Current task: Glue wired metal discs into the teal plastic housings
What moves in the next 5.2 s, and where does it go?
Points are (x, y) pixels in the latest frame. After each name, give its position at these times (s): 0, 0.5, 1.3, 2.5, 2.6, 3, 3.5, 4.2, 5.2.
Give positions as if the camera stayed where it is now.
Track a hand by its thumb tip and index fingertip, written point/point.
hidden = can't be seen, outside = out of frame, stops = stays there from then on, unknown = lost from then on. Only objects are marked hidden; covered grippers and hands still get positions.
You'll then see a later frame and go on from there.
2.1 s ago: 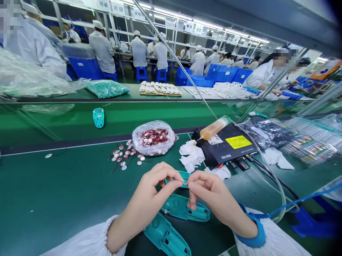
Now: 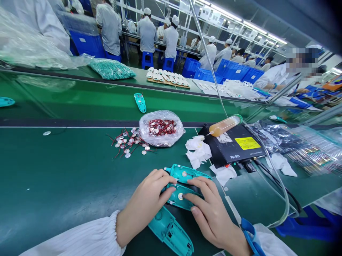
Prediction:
teal plastic housing: (170, 231) (170, 231) (170, 231) (170, 231) (170, 231) (170, 231) (162, 226) stops
wired metal disc: hidden hidden hidden (182, 200) (174, 210) (162, 224) (161, 223) stops
left hand: (172, 187)/(178, 186) (172, 187)/(177, 186) (160, 145)/(163, 146) (180, 201)/(180, 206) (171, 207)/(171, 212) (158, 220)/(157, 230) (147, 204)/(150, 203) (149, 203)/(154, 202) (151, 203)/(155, 202)
right hand: (194, 206)/(183, 199) (194, 207)/(181, 200) (217, 199)/(200, 194) (186, 208)/(184, 208) (182, 215)/(177, 220) (172, 232)/(167, 236) (172, 222)/(167, 227) (172, 220)/(168, 225) (175, 226)/(163, 222)

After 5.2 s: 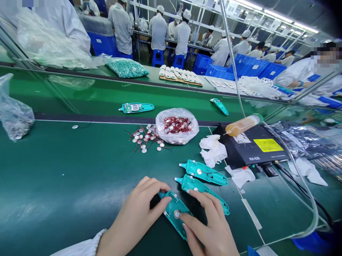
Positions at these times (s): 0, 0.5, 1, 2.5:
teal plastic housing: (204, 173) (204, 173) (204, 173) (205, 164)
teal plastic housing: (202, 193) (202, 193) (202, 193) (203, 185)
teal plastic housing: (179, 216) (179, 216) (179, 215) (214, 207)
wired metal disc: (196, 190) (196, 190) (196, 190) (198, 181)
wired metal disc: (177, 214) (176, 214) (176, 214) (188, 202)
left hand: (167, 196)/(171, 195) (168, 196)/(171, 194) (168, 195)/(171, 195) (190, 166)/(189, 164)
right hand: (191, 221)/(179, 215) (188, 221)/(177, 216) (187, 220)/(175, 216) (214, 176)/(210, 175)

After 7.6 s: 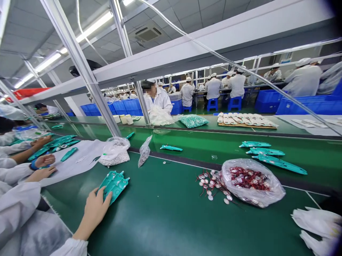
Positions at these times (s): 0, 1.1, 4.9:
teal plastic housing: (120, 188) outside outside
teal plastic housing: (113, 185) (253, 254) outside
teal plastic housing: (107, 182) (229, 243) hidden

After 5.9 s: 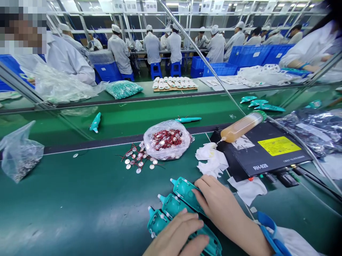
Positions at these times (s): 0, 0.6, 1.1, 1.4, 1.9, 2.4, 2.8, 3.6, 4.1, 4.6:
teal plastic housing: (191, 196) (198, 202) (198, 202) (198, 202) (196, 198) stops
teal plastic housing: (163, 226) (174, 243) stops
amber glue dispenser tube with green cap: (243, 127) (243, 127) (241, 127) (257, 127) (267, 146) (227, 160) (227, 159) (284, 139) (285, 137) (318, 148)
left hand: (202, 251)/(209, 239) (178, 182)/(186, 175) (178, 200)/(186, 180) (180, 202)/(186, 182) (181, 205)/(185, 185) (182, 207)/(187, 186) (182, 206)/(187, 185) (180, 203)/(187, 186) stops
right hand: (198, 186)/(199, 196) (250, 139)/(251, 145) (238, 116)/(237, 124) (259, 112)/(249, 119) (263, 151)/(253, 133) (218, 172)/(213, 152) (216, 172)/(211, 159) (247, 143)/(259, 133) (250, 142)/(254, 136) (292, 155)/(289, 135)

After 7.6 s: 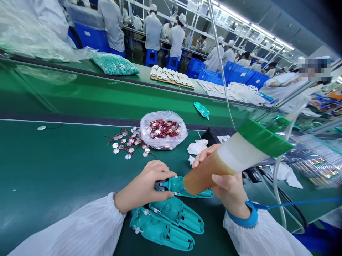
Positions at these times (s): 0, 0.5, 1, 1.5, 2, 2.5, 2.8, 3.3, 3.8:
amber glue dispenser tube with green cap: (232, 158) (230, 156) (232, 154) (228, 156) (229, 155) (229, 155) (230, 154) (237, 155) (220, 172)
right hand: (210, 176)/(211, 156) (212, 173)/(210, 154) (212, 170)/(214, 153) (212, 170)/(213, 154) (212, 171)/(212, 153) (212, 172)/(211, 152) (213, 169)/(214, 151) (218, 171)/(217, 152) (208, 189)/(203, 167)

